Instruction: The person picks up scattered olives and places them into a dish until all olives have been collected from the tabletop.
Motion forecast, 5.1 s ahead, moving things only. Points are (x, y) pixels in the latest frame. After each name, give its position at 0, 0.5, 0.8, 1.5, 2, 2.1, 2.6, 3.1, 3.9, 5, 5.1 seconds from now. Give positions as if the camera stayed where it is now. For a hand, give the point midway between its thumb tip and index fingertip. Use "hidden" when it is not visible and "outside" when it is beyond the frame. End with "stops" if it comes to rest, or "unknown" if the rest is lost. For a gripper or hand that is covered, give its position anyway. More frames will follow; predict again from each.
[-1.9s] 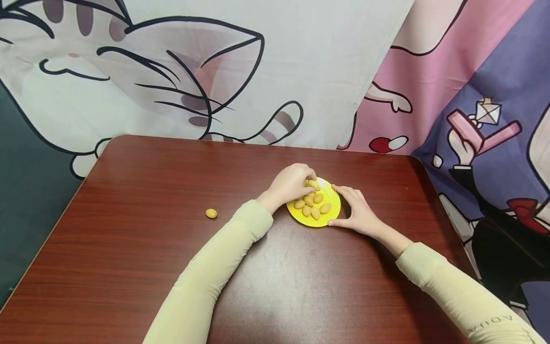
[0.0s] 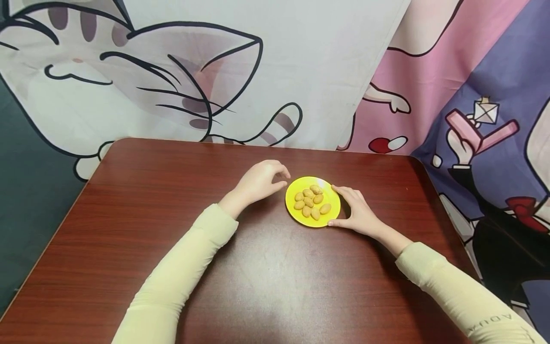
yellow olive: (212, 214) (212, 214) (212, 214) (212, 214) (212, 214) (212, 214) (212, 214) (217, 213) (246, 204) (308, 198) (312, 198)
left hand: (286, 181) (258, 181) (243, 187) (221, 199) (212, 211) (211, 213) (208, 216) (213, 215) (244, 205) (306, 199) (311, 199)

